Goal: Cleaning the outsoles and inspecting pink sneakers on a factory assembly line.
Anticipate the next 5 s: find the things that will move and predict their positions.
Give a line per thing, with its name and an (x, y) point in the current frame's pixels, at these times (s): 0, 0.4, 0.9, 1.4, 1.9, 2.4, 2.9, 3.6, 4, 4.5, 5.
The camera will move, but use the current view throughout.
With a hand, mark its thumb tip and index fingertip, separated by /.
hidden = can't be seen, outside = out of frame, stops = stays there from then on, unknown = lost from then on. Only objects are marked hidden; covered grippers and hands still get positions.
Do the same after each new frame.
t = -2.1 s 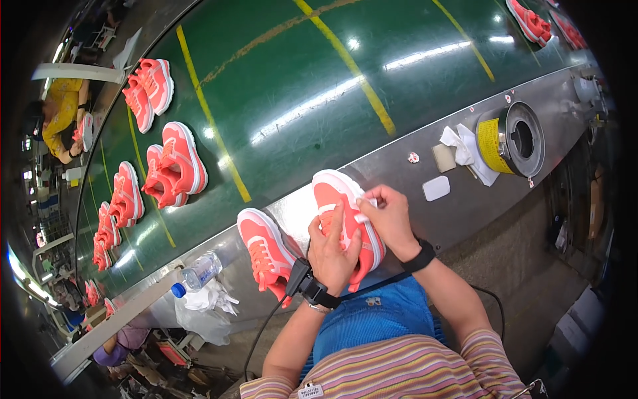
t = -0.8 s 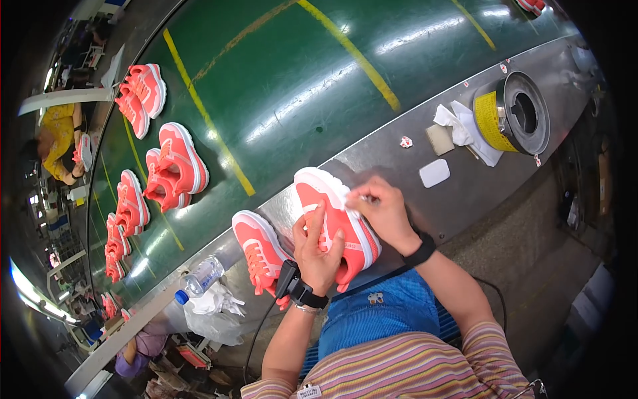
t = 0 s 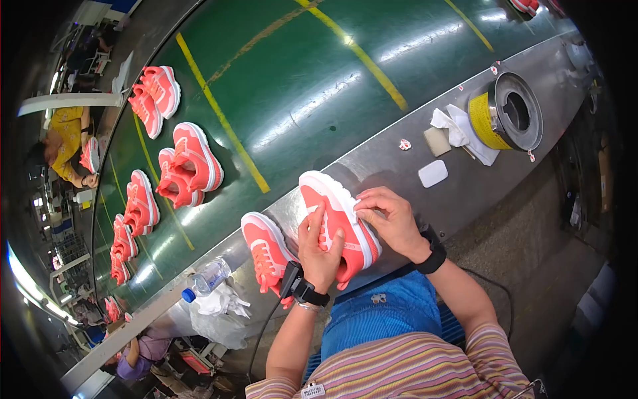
pink sneaker with white sole: (339, 224) (337, 224) (333, 224) (337, 224) (334, 219) (331, 224) (334, 224) (332, 225) (335, 217) (348, 249) (365, 245)
small white wiping cloth: (358, 209) (351, 198) (357, 221) (342, 205) (323, 174) (323, 178) (334, 188) (358, 243) (408, 222) (407, 195) (403, 248)
left hand: (340, 233)/(321, 204) (341, 234)/(323, 204) (338, 236)/(320, 207) (343, 234)/(324, 206) (347, 234)/(328, 207) (347, 234)/(325, 208) (344, 233)/(323, 206) (339, 230)/(318, 203) (351, 240)/(320, 215) (368, 267)/(343, 248) (336, 263)/(361, 250)
right hand: (362, 214)/(359, 205) (352, 201)/(354, 196) (355, 218)/(359, 217) (336, 209)/(339, 203) (324, 179)/(326, 176) (323, 183)/(326, 180) (340, 194)/(341, 190) (367, 241)/(366, 240) (410, 222)/(410, 220) (412, 191)/(410, 190) (406, 244)/(403, 239)

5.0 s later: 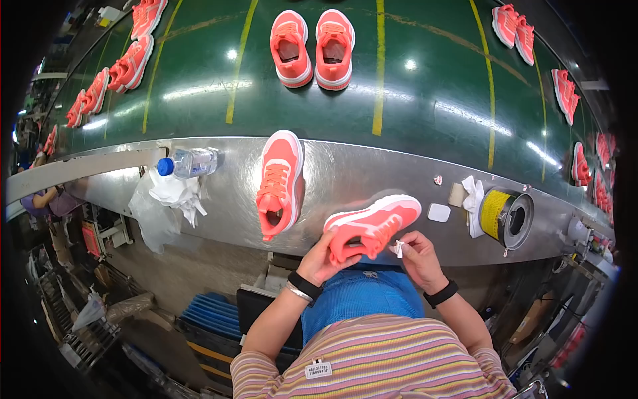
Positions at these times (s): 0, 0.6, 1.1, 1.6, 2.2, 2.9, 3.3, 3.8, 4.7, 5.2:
pink sneaker with white sole: (372, 227) (368, 232) (359, 220) stops
small white wiping cloth: (399, 248) (364, 242) (407, 201) (306, 180) (327, 144) (306, 158) (280, 159) (287, 159) (289, 164) (286, 164)
left hand: (332, 228)/(352, 231) (347, 252)/(345, 230) (289, 242)/(272, 233) (283, 206)/(273, 178) (302, 180)/(267, 153) (301, 195)/(264, 174) stops
right hand: (403, 246)/(402, 242) (376, 235)/(378, 232) (407, 199)/(408, 195) (315, 177)/(315, 174) (328, 139)/(329, 137) (306, 163)/(303, 156) (287, 161)/(285, 159) (287, 161)/(284, 155) (291, 165)/(288, 160) (288, 167)/(288, 166)

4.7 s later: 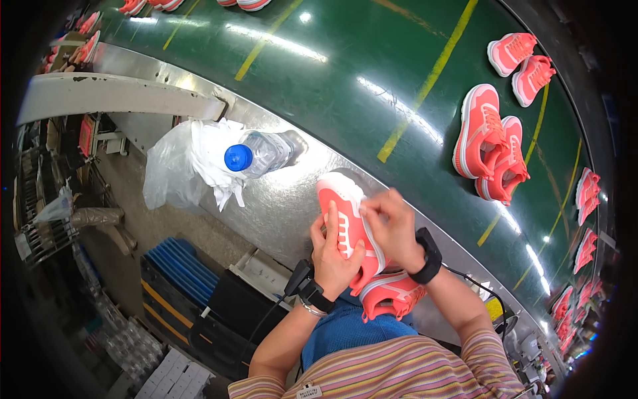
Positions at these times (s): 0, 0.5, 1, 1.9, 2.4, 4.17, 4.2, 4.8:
pink sneaker with white sole: (350, 229) (347, 228) (348, 226) (343, 220) (340, 219) (314, 196) stops
small white wiping cloth: (363, 205) (358, 202) (358, 193) (357, 194) (357, 200) (365, 188) (362, 185) (389, 180)
left hand: (355, 244)/(329, 203) (352, 241)/(327, 200) (352, 241)/(327, 200) (352, 235)/(324, 194) (348, 234)/(321, 193) (325, 222)/(333, 199) stops
right hand: (364, 207)/(364, 201) (358, 207)/(359, 205) (356, 196)/(357, 195) (353, 196)/(354, 195) (357, 205)/(358, 202) (371, 190)/(370, 186) (368, 187)/(367, 183) (394, 177)/(395, 177)

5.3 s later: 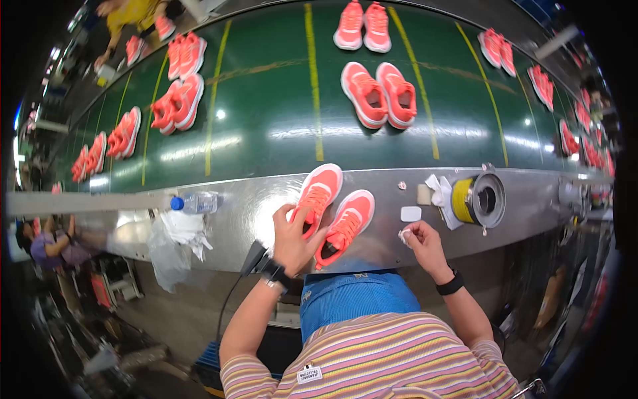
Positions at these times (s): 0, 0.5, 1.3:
pink sneaker with white sole: (346, 227) (350, 215) (519, 200)
pink sneaker with white sole: (315, 199) (315, 192) (499, 185)
small white wiping cloth: (405, 235) (382, 271) (446, 286)
left hand: (321, 238)/(310, 210) (325, 253)/(325, 234) (512, 222)/(505, 213)
right hand: (405, 232)/(404, 233) (383, 270)/(383, 269) (446, 284)/(446, 283)

